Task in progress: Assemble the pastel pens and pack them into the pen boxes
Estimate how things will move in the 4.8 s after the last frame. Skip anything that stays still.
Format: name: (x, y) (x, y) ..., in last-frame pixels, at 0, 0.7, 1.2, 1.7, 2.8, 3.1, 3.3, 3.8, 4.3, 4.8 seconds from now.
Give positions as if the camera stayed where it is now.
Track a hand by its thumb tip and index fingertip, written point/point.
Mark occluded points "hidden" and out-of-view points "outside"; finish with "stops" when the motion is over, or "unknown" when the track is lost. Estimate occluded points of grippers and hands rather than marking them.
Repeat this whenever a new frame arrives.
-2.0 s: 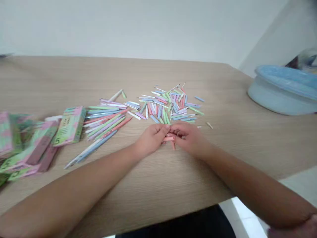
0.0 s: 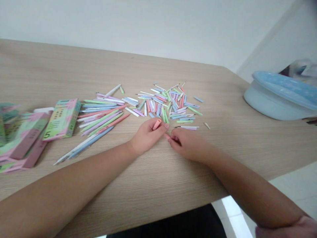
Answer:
pink pen rear barrel: (157, 125) (157, 122) (154, 119) (153, 118) (151, 116) stops
pink tapered pen front barrel: (168, 137) (174, 124) (171, 119) (170, 119) (167, 116) stops
lilac pen barrel: hidden (183, 128) (182, 127) (181, 123) (181, 119) (181, 118) (181, 123) (182, 127) stops
left hand: (170, 125)/(160, 133) (169, 121)/(162, 130) (168, 120)/(164, 125) (167, 120)/(164, 122) (165, 117)/(161, 119) stops
right hand: (170, 139)/(176, 143) (189, 125)/(185, 127) (186, 128)/(183, 130) (186, 125)/(182, 125) (186, 125)/(185, 126) (187, 124)/(182, 123) (186, 124)/(184, 125) (187, 124)/(185, 126) (192, 126)/(190, 127) (190, 126)/(187, 125)

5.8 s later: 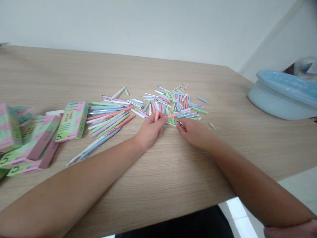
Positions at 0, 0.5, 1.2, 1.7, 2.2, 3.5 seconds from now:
pink tapered pen front barrel: (172, 116) (166, 113) (165, 115) (164, 113) (165, 113) (169, 117)
white pen refill: (181, 124) (187, 126) (188, 129) (191, 132) (188, 133) (187, 120)
left hand: (170, 116)/(165, 120) (163, 112)/(161, 118) (162, 115)/(160, 118) (163, 112)/(160, 117) (162, 114)/(160, 118) (164, 119)/(166, 123)
right hand: (178, 125)/(180, 129) (181, 130)/(184, 134) (181, 131)/(183, 135) (178, 137)/(176, 133) (179, 134)/(178, 135) (182, 123)/(182, 124)

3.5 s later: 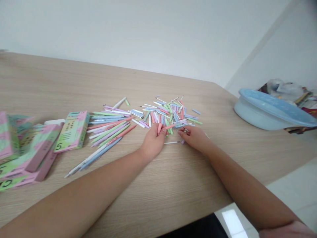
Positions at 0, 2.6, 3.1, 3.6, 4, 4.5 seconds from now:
pink pen rear barrel: (159, 129) hidden hidden (174, 151) (173, 158) (177, 158)
pink tapered pen front barrel: (169, 127) (179, 139) stops
white pen refill: (185, 130) (190, 125) (185, 129) (178, 139) stops
right hand: (180, 132)/(180, 134) (184, 131)/(185, 133) (183, 131)/(184, 134) (174, 143)/(177, 144) stops

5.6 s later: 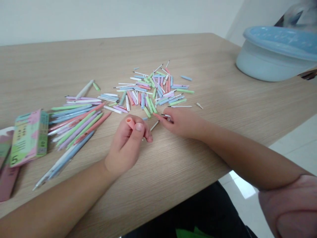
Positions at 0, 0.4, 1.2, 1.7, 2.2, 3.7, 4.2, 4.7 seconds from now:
pink pen rear barrel: (131, 124) (136, 159) (140, 146) (137, 119) (133, 118) hidden hidden hidden
pink tapered pen front barrel: (158, 117) (154, 116) (154, 133) (154, 123) (152, 118) (149, 126) stops
white pen refill: (166, 116) (167, 114) (165, 131) (165, 120) (168, 106) (165, 94) (160, 85) hidden
left hand: (142, 120)/(144, 130) (150, 158)/(152, 156) (153, 147)/(148, 151) (150, 123)/(147, 119) (145, 118)/(146, 121) (150, 128)/(150, 129) stops
right hand: (157, 118)/(167, 123) (156, 119)/(163, 122) (158, 137)/(162, 139) (155, 125)/(158, 124) (167, 109)/(170, 117) (162, 98)/(162, 98) (158, 92)/(163, 91) (155, 91)/(159, 89)

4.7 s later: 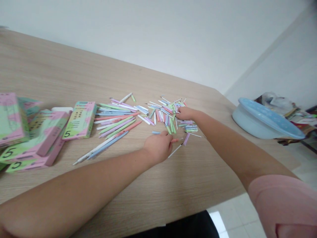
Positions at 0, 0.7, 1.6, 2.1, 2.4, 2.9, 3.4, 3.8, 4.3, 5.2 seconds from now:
pink pen rear barrel: hidden hidden hidden hidden (170, 134) (169, 136) (167, 132) (165, 129) (166, 131) (169, 132)
white pen refill: hidden hidden hidden (188, 123) (187, 132) (185, 136) (184, 133) (182, 135) (180, 136) (189, 130)
left hand: (174, 142)/(169, 144) (173, 142)/(169, 144) (175, 141)/(170, 143) (174, 141)/(171, 140) (177, 137)/(176, 137) (179, 138)/(177, 138) (175, 135)/(174, 138) (174, 132)/(173, 135) (175, 134)/(173, 137) (177, 137)/(174, 136)
right hand: (176, 116)/(177, 115) (175, 119)/(179, 119) (175, 122)/(176, 119) (181, 125)/(183, 127) (180, 134)/(180, 135) (178, 139)/(178, 142) (183, 135)/(182, 137) (180, 138)/(183, 145) (179, 140)/(182, 146) (186, 131)/(184, 134)

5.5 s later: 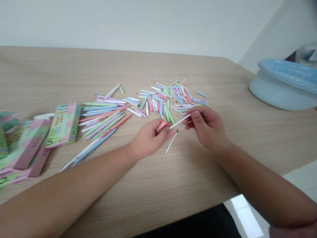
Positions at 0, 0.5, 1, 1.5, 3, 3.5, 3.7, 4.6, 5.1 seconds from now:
pink pen rear barrel: (161, 126) (164, 129) (164, 131) (159, 126) hidden hidden hidden (173, 130) (175, 131)
pink tapered pen front barrel: (172, 134) (172, 134) (171, 135) (170, 136) (191, 116) (196, 120) (193, 124) (190, 126) (190, 128)
white pen refill: (180, 121) (182, 118) (173, 127) (166, 119) (171, 123) (176, 127) (175, 129) hidden hidden
left hand: (170, 128)/(165, 134) (171, 130)/(163, 138) (171, 133)/(169, 138) (170, 127)/(171, 132) (167, 122)/(160, 140) (172, 127)/(161, 141) (172, 128)/(162, 142) (172, 133)/(176, 133) (171, 134)/(175, 133)
right hand: (193, 112)/(187, 114) (198, 110)/(192, 112) (177, 127)/(172, 129) (171, 138)/(169, 140) (195, 114)/(186, 115) (201, 120)/(192, 119) (195, 125)/(189, 122) (185, 131)/(185, 128) (184, 132)/(183, 125)

